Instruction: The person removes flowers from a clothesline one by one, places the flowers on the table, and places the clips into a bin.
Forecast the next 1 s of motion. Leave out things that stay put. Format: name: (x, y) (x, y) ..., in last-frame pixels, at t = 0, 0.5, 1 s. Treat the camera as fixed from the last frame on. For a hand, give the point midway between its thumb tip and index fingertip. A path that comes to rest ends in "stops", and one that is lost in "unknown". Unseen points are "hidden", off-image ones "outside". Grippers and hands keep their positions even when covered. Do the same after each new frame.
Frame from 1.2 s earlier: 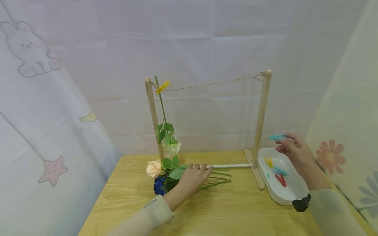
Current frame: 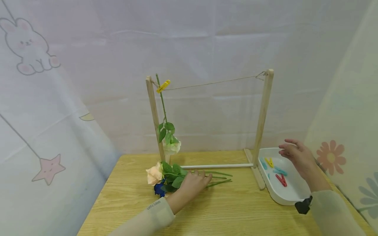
left hand: (202, 178) (201, 179) (192, 155)
right hand: (280, 143) (275, 136) (265, 122)

